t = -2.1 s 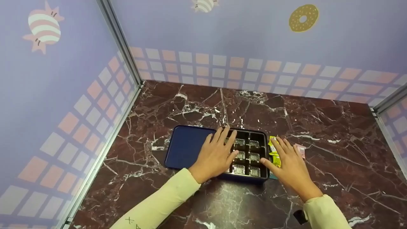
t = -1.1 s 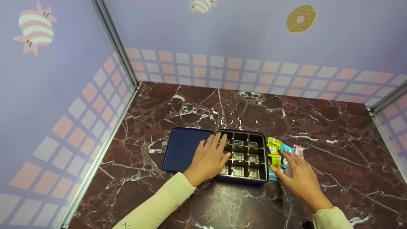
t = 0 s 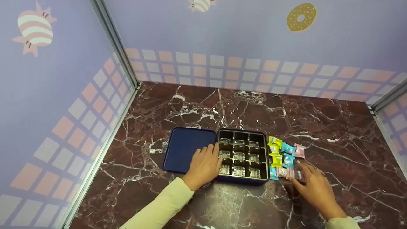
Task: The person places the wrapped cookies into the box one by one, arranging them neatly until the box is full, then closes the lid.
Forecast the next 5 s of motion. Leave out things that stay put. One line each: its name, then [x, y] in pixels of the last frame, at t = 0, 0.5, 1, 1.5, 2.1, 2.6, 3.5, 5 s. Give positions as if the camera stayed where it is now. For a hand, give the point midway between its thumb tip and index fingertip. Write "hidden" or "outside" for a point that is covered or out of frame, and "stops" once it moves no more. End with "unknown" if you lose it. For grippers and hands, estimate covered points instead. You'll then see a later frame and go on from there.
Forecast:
pink wrapped cookie: [296, 174] [296, 174] [296, 174] [296, 174] [296, 174] [296, 174] [299, 172] [287, 168]
right hand: [291, 168] [296, 168] [295, 171] [295, 172] [298, 173] [294, 173] [296, 170] [283, 166]

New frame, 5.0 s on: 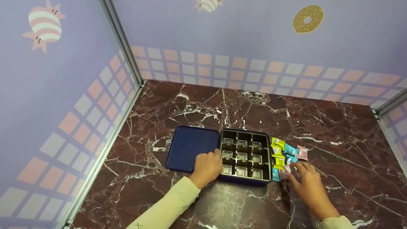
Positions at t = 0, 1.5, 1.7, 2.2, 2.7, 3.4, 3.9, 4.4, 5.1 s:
pink wrapped cookie: [290, 169] [264, 173] [263, 172] [261, 171] stops
right hand: [285, 167] [260, 171] [260, 170] [259, 171] [258, 170] [257, 170] [258, 168] [263, 166] [271, 163]

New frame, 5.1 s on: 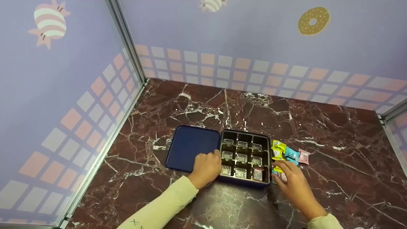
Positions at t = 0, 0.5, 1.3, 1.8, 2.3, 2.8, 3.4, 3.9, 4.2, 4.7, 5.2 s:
right hand: [270, 166] [273, 169] [277, 171] [281, 174] [281, 174] [280, 176] [281, 176] stops

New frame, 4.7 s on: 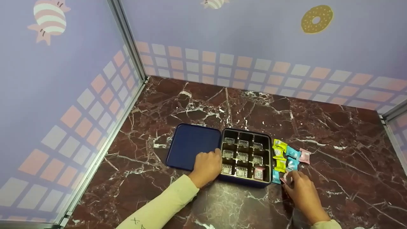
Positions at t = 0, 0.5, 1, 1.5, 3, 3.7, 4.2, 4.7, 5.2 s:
pink wrapped cookie: [286, 179] [286, 178] [286, 178] [287, 176] [284, 168] [281, 166] [279, 165] [278, 163] [275, 161]
right hand: [284, 180] [283, 178] [283, 177] [285, 177] [280, 169] [277, 167] [276, 166] [275, 164] [272, 162]

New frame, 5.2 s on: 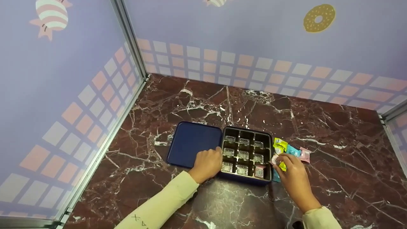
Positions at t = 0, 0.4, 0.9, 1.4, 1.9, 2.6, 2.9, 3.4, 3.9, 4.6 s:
pink wrapped cookie: [276, 160] [273, 158] [269, 157] [267, 156] [264, 154] [261, 154] [258, 156] stops
right hand: [273, 161] [270, 159] [266, 158] [263, 156] [261, 155] [259, 155] [258, 154] [260, 155] [264, 155] [271, 154]

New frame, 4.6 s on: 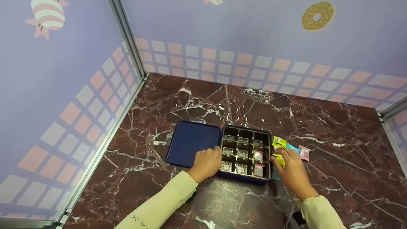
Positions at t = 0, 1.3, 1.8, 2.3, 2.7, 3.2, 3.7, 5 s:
right hand: [270, 153] [285, 156] [290, 156] [295, 154] [298, 153] [297, 154] [299, 158] [304, 162]

